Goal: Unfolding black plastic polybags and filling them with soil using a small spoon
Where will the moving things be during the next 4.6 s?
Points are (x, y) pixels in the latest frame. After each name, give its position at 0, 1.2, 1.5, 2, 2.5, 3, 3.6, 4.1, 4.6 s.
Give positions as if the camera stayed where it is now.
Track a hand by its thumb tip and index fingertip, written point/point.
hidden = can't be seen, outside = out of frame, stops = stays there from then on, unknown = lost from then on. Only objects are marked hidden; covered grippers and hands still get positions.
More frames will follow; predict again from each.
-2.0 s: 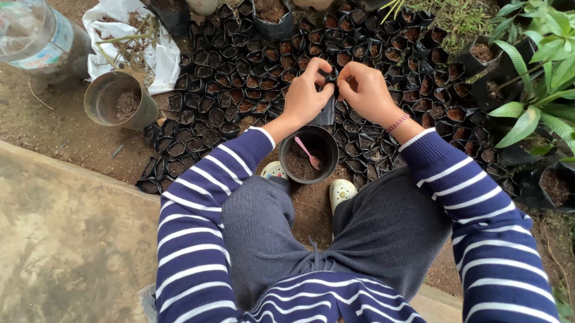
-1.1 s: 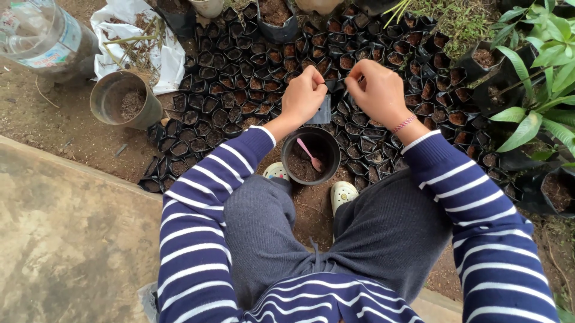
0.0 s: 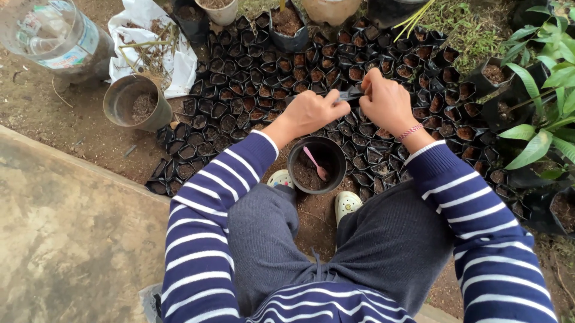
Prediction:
black plastic polybag: (354, 92) (336, 132) (335, 125) (349, 101) (347, 115) (337, 117) (338, 119) (336, 118) (339, 86)
flat black plastic piece: (340, 97) (302, 159) (316, 167) stops
left hand: (337, 104)/(337, 105) (298, 145)/(301, 141) (316, 134)/(312, 129) (334, 102)/(336, 98) (332, 116)/(341, 114) (330, 118)/(326, 117) (325, 121)/(330, 115) (321, 120)/(324, 116) (328, 98)/(335, 102)
right hand: (368, 98)/(366, 88) (347, 137)/(347, 135) (351, 131)/(346, 133) (369, 110)/(360, 108) (356, 121)/(355, 120) (348, 124)/(346, 122) (347, 129)/(349, 127) (345, 127)/(341, 127) (351, 104)/(353, 90)

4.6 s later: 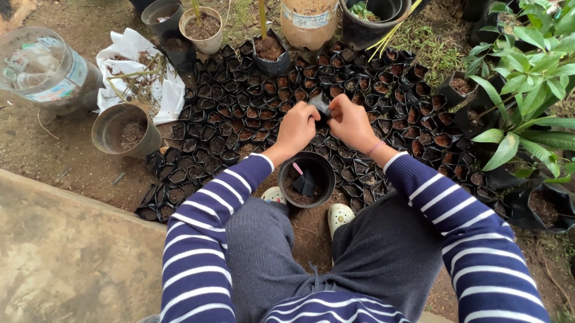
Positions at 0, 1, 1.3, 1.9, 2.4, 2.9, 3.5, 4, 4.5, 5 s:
black plastic polybag: (320, 106) (317, 84) (321, 87) (321, 86) (323, 88) (320, 89) (326, 105) (326, 102) (330, 93) (326, 96)
left hand: (311, 117)/(317, 121) (308, 105)/(305, 101) (314, 111)/(311, 107) (311, 100)/(313, 99) (316, 100)/(312, 95) (312, 99)/(315, 92) (315, 100)/(321, 106) (313, 94)/(320, 98) (327, 96)/(321, 96) (311, 97)/(314, 95)
right hand: (332, 121)/(333, 109) (337, 89)/(334, 86) (340, 91)/(335, 89) (332, 93)/(329, 96) (333, 93)/(329, 98) (329, 96)/(326, 87) (333, 95)/(333, 106) (329, 106)/(336, 96) (343, 93)/(342, 88) (338, 99)/(341, 98)

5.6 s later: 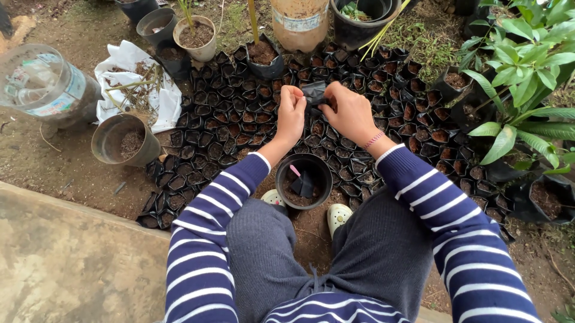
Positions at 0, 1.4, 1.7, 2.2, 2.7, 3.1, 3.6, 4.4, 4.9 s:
black plastic polybag: (314, 94) (318, 107) (317, 108) (312, 114) (315, 117) (320, 119) (322, 120) (319, 129) (324, 136)
left hand: (300, 98)/(299, 95) (306, 112)/(304, 106) (304, 109)/(302, 105) (306, 109)/(303, 115) (301, 104)/(300, 102) (314, 121)/(320, 105) (309, 110)/(313, 108) (311, 110)/(310, 119) (320, 119)/(319, 122)
right hand: (324, 108)/(328, 97) (335, 104)/(336, 100) (335, 102)/(331, 100) (323, 120)/(319, 114) (326, 116)/(323, 112) (330, 111)/(327, 108) (333, 108)/(333, 113) (325, 116)/(328, 121) (324, 115)/(330, 123)

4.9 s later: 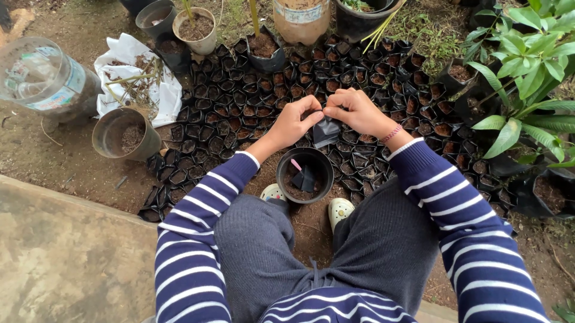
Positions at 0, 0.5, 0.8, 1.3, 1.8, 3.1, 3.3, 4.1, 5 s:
black plastic polybag: (325, 131) (322, 132) (319, 132) (318, 127) (316, 123) (308, 121) (312, 125) (286, 140) (265, 155)
flat black plastic piece: (304, 179) (304, 179) (304, 179) (304, 179) (304, 179) (304, 179) (304, 179) (304, 179) (307, 164)
left hand: (321, 113)/(320, 116) (322, 115)/(317, 122) (317, 131)/(316, 128) (313, 136)/(315, 132) (303, 139)/(310, 132) (306, 117)/(305, 112) (318, 148)/(314, 100) (299, 145)/(286, 127) (279, 157)/(261, 144)
right hand: (325, 109)/(331, 117) (321, 114)/(338, 123) (316, 127)/(335, 130) (315, 138)/(333, 132) (321, 138)/(329, 129) (326, 133)/(326, 130) (327, 135)/(327, 132) (327, 124)/(314, 122) (314, 158)/(313, 153)

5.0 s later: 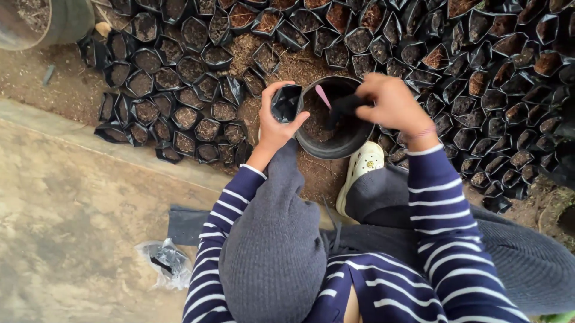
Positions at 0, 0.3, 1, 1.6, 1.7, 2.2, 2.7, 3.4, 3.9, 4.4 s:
black plastic polybag: (286, 103) (294, 104) (242, 103) (245, 110) (260, 113) (302, 104) (302, 100) (305, 103) (316, 115) (314, 114)
flat black plastic piece: (342, 109) (326, 125) (316, 100) (280, 30) stops
small pink spoon: (323, 97) (323, 97) (323, 97) (323, 97) (322, 106) (358, 97) (347, 108) (331, 124) (348, 99) (328, 99)
left hand: (308, 111)/(280, 81) (316, 113)/(289, 82) (269, 104)/(231, 83) (268, 112)/(242, 92) (286, 116)/(255, 90) (323, 112)/(303, 86) (319, 107)/(297, 82) (322, 113)/(302, 83) (333, 131)/(320, 93) (332, 132)/(320, 94)
right hand: (359, 111)/(359, 101) (339, 132)/(332, 124) (323, 93)/(316, 83) (313, 52)/(302, 46) (321, 103)/(309, 107) (342, 107)/(348, 106) (329, 116)/(328, 112) (344, 126)/(339, 129) (377, 113)/(367, 112) (354, 120)/(350, 111)

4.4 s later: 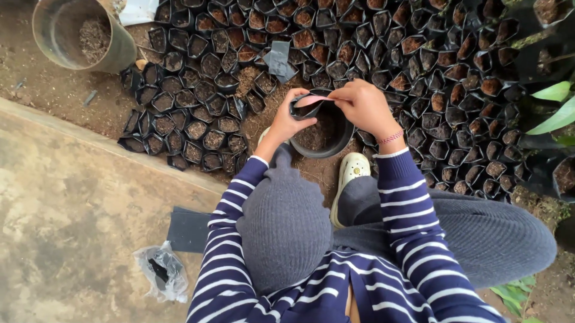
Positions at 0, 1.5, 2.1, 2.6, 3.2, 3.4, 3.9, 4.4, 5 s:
small pink spoon: (316, 100) (313, 127) (317, 97) (307, 95) (323, 122) (321, 125) (319, 132) (315, 108) (304, 97)
left hand: (320, 121)/(308, 91) (310, 112)/(296, 88) stops
right hand: (335, 104)/(331, 98) (321, 131)/(320, 132) (336, 103)/(332, 103) (324, 103)/(323, 101) (335, 125)/(337, 128) (323, 128)/(321, 120) (332, 131)/(327, 136) (340, 115)/(330, 115) (330, 105)/(321, 103)

